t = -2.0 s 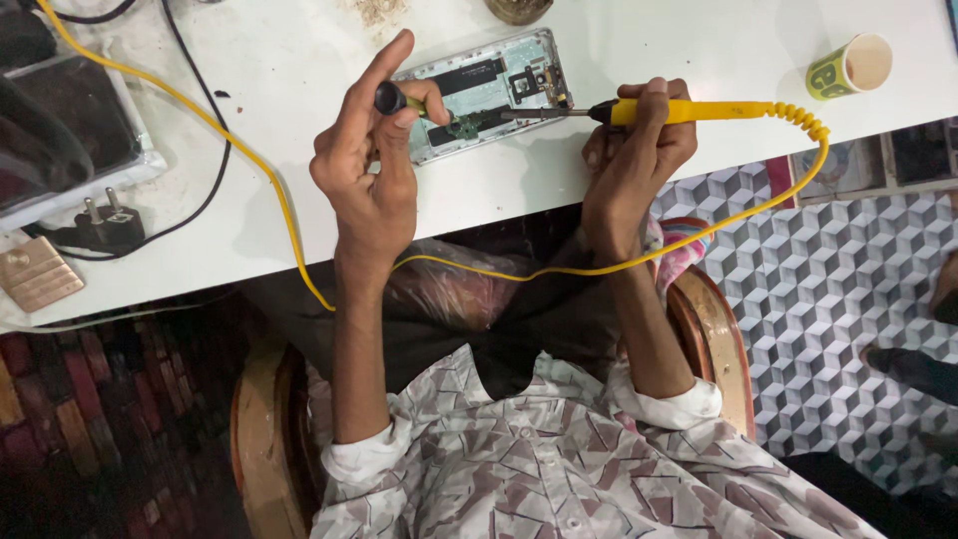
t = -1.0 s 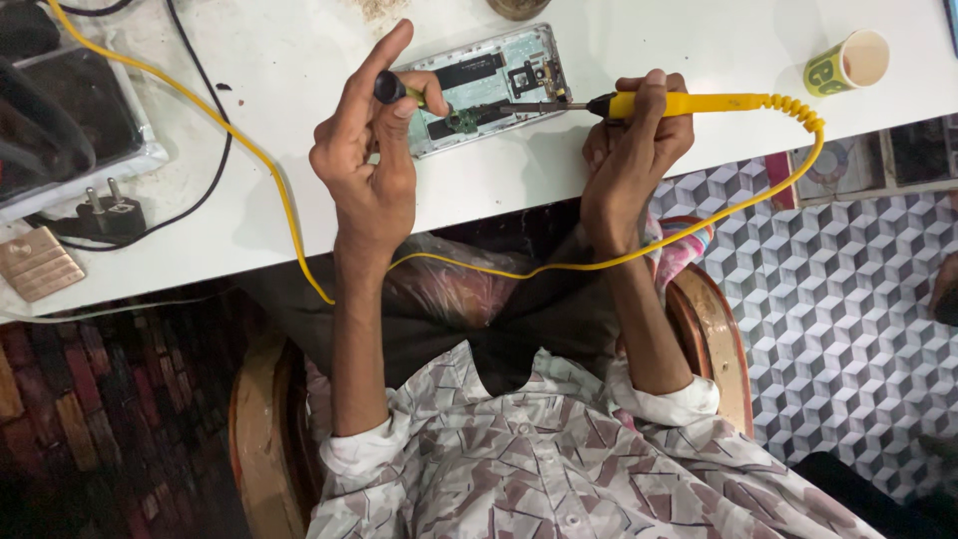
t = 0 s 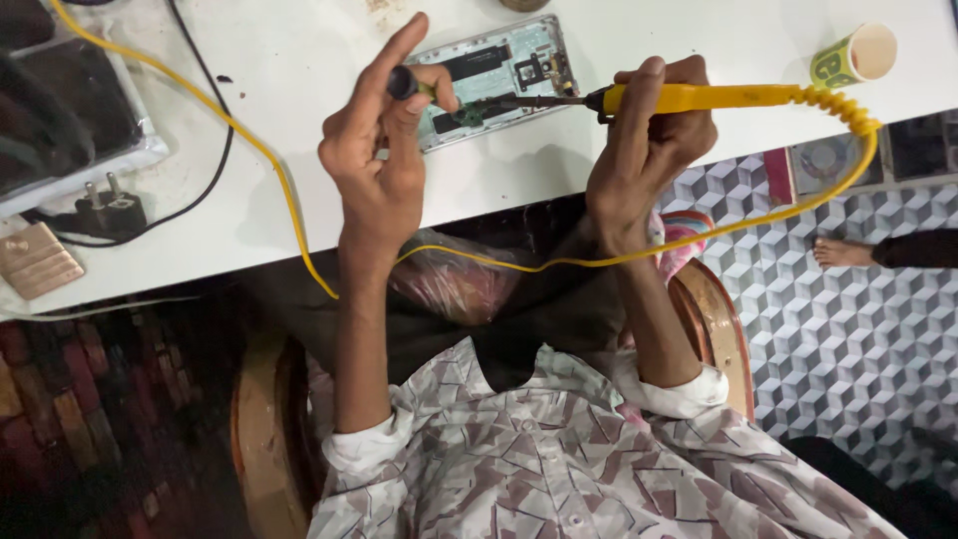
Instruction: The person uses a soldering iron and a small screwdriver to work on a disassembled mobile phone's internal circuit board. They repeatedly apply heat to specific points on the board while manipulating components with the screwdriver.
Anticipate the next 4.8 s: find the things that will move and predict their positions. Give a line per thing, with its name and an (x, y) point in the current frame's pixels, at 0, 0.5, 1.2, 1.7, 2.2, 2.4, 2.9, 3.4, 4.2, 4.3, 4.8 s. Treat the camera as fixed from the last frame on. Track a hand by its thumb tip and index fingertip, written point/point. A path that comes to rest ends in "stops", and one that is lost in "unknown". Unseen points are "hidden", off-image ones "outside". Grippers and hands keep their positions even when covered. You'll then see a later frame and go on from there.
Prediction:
yellow soldering iron: (671, 99) (617, 47) (620, 47) (623, 41) (706, 65) (714, 74) (693, 91) (684, 89) (688, 87) (687, 85) (682, 91)
right hand: (662, 63)/(632, 91) (558, 40)/(566, 34) (557, 82)/(549, 41) (583, 65)/(567, 32) (676, 32)/(669, 23) (703, 64)/(697, 45) (707, 66)/(666, 92) (694, 63)/(659, 84) (691, 61)/(656, 80) (690, 62)/(656, 83) (682, 62)/(651, 82)

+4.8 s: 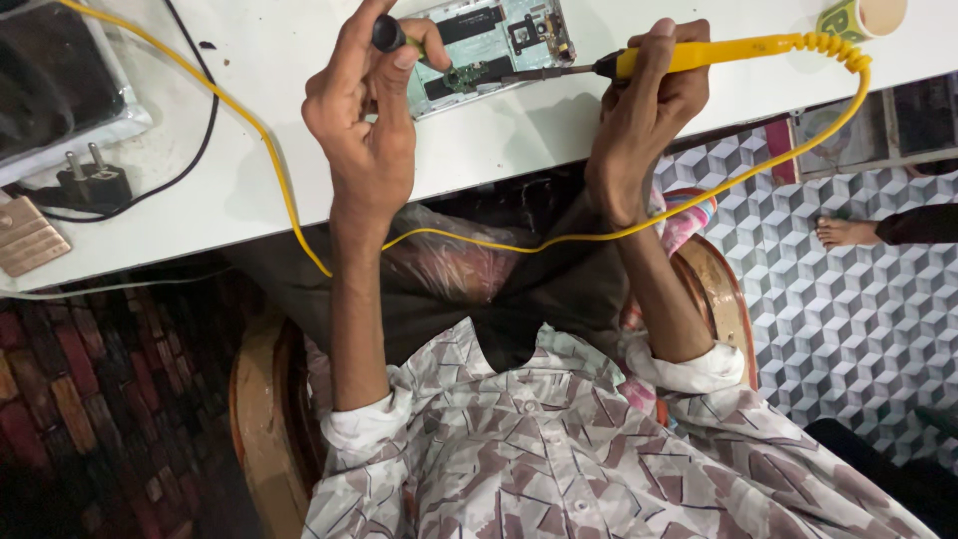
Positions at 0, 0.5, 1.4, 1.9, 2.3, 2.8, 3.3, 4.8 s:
yellow soldering iron: (674, 58) (670, 63) (664, 56) (582, 44) (590, 53) (649, 4) outside (675, 57)
small green and black screwdriver: (404, 40) (401, 39) (414, 57) (405, 58) (397, 49) (391, 40) (386, 45) (395, 38)
left hand: (406, 46)/outside (405, 45)/outside (403, 49)/(420, 43) (405, 60)/(419, 47) (406, 51)/(402, 5) (398, 46)/outside (391, 51)/outside (399, 46)/outside
right hand: (673, 27)/(642, 52) (670, 35)/(636, 57) (631, 42)/(635, 39) (566, 52)/(550, 28) (517, 47)/(537, 72) outside/(658, 12) outside (677, 25)/(654, 46)

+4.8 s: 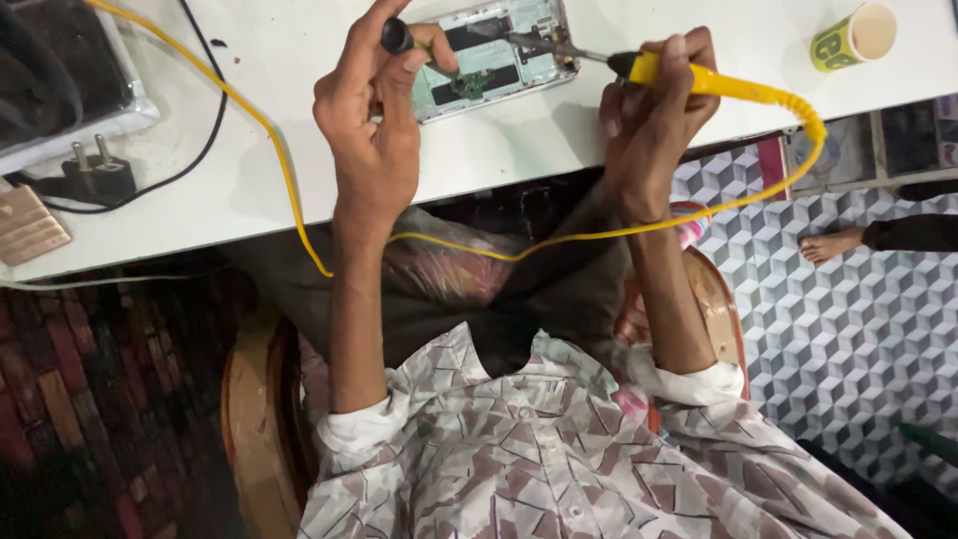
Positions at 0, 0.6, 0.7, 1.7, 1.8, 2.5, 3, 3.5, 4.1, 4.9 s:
small green and black screwdriver: (412, 42) (417, 42) (415, 39) (413, 40) (415, 39) (415, 38) (425, 35) (421, 30) (415, 34) (436, 30)
small green circuit board: (472, 85) (472, 85) (472, 85) (472, 85) (472, 85) (472, 85) (472, 85) (467, 37) (502, 31) (503, 42)
left hand: (415, 50)/outside (420, 48)/outside (421, 47)/outside (418, 40)/outside (418, 38)/(420, 0) (419, 35)/outside (424, 30)/(429, 6) (405, 35)/(420, 5) (404, 42)/(407, 19) (426, 38)/(428, 1)
right hand: (685, 44)/(661, 63) (687, 51)/(659, 84) (686, 53)/(659, 84) (687, 53)/(659, 82) (685, 52)/(656, 82) (687, 50)/(660, 78) (687, 48)/(652, 75) (698, 52)/(661, 74) (680, 46)/(657, 64) (680, 44)/(659, 75)

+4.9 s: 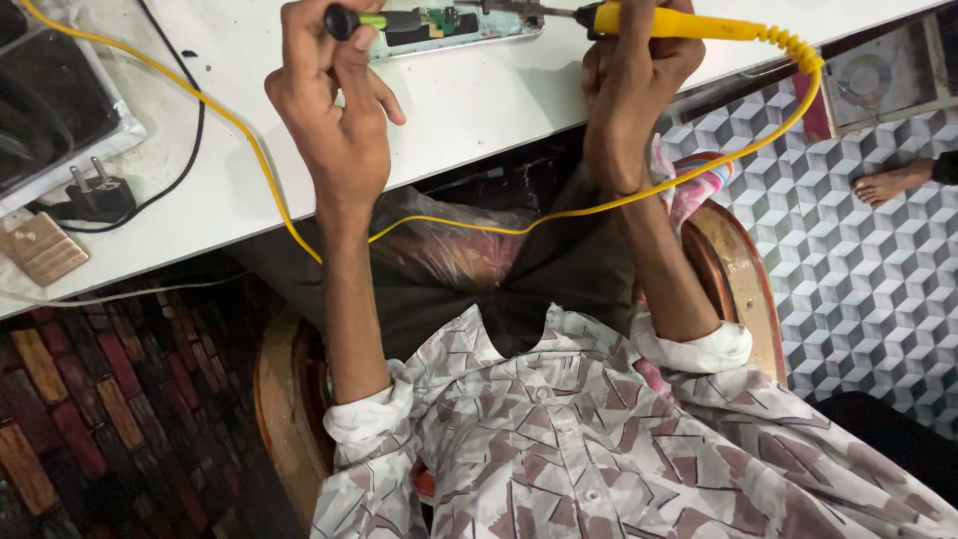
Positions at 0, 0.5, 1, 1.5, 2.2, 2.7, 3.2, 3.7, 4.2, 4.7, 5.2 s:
yellow soldering iron: (651, 21) (686, 23) (643, 20) (647, 28) (658, 20) (669, 26) (660, 15) (646, 15) (661, 25) (666, 26) (649, 13)
small green and black screwdriver: (370, 21) (377, 30) (385, 44) (382, 32) outside outside (367, 14) (375, 14) (347, 7) (353, 12) (345, 22)
small green circuit board: (445, 21) (441, 32) (421, 39) (428, 23) (430, 17) (422, 33) (421, 35) (436, 29) (410, 31) (415, 37) (423, 37)
left hand: (361, 31)/outside (368, 29)/outside (380, 41)/(379, 17) (370, 40)/(375, 17) outside outside (349, 9)/outside (359, 4)/outside (333, 15)/outside (340, 19)/outside (327, 12)/outside
right hand: outside/(628, 28) (637, 3)/(636, 4) outside/(611, 11) outside/(615, 15) outside/(626, 16) outside/(633, 18) outside/(616, 1) outside/(604, 10) outside/(623, 13) outside/(632, 8) outside/(614, 9)

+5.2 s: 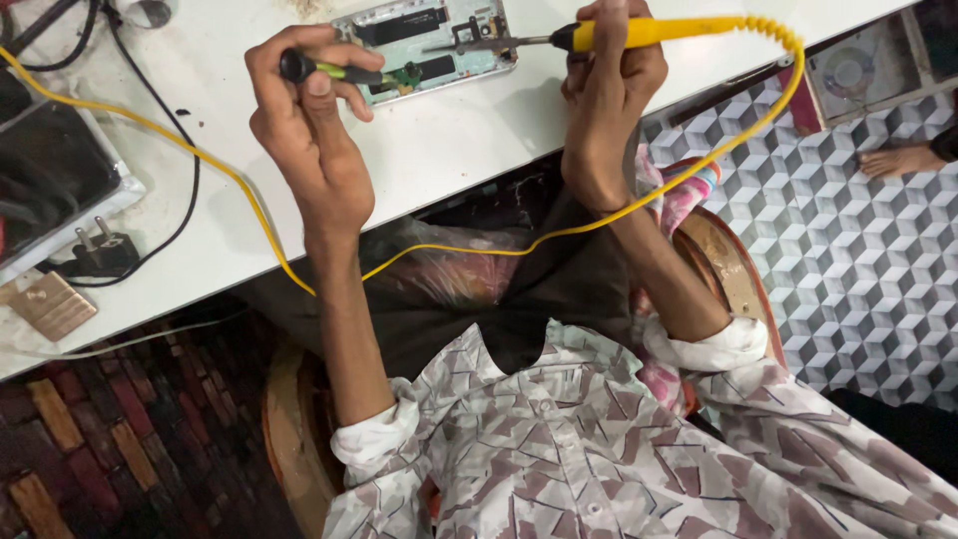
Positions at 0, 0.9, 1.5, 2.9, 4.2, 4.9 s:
yellow soldering iron: (626, 31) (617, 22) (619, 22) outside (634, 33) (627, 30)
small green and black screwdriver: (329, 70) (336, 64) (338, 62) (365, 76) (342, 79) (350, 78)
left hand: (310, 64)/(327, 36) (321, 72)/(332, 22) (318, 65)/(328, 14) (355, 74)/(378, 54) (332, 74)/(350, 56) (336, 69)/(359, 67)
right hand: (624, 8)/(591, 30) outside/(593, 51) outside/(576, 39) outside/(527, 18) outside/(595, 30) outside/(580, 27)

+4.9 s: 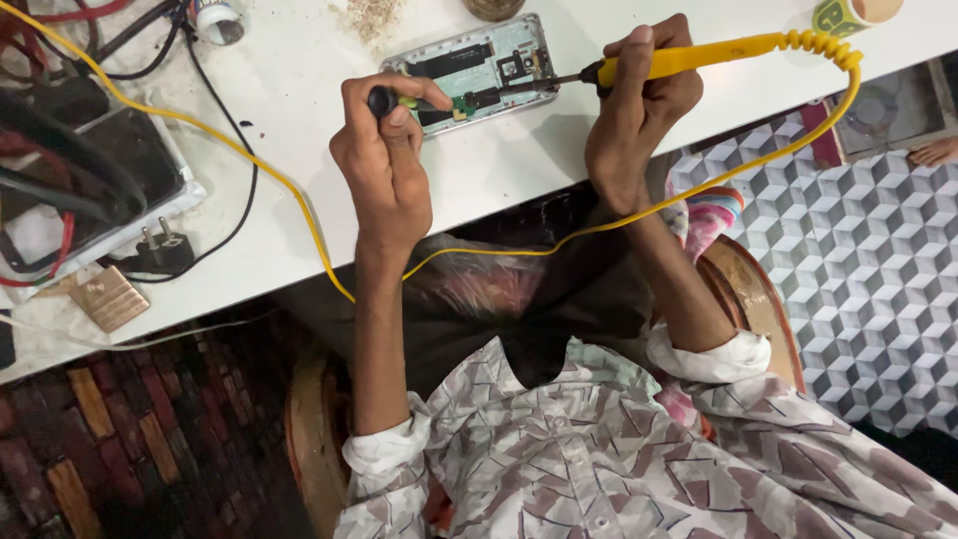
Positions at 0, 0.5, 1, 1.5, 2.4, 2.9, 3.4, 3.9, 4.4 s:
yellow soldering iron: (662, 63) (655, 57) (636, 19) outside outside outside (661, 27) (662, 40) (656, 33)
small green and black screwdriver: (404, 102) (400, 99) (406, 96) (396, 92) (405, 59) (373, 73) (352, 57) (381, 62) (378, 61)
left hand: (394, 93)/(413, 92) (391, 96)/(409, 92) (399, 93)/(411, 86) (389, 90)/(401, 83) (399, 63)/(409, 58) (362, 60)/(380, 52) (336, 53)/(358, 41) (372, 50)/(386, 52) (373, 54)/(384, 57)
right hand: (648, 31)/(616, 59) (626, 15)/(615, 51) outside/(586, 47) outside outside outside outside/(636, 32) (660, 10)/(634, 41) (656, 3)/(630, 37)

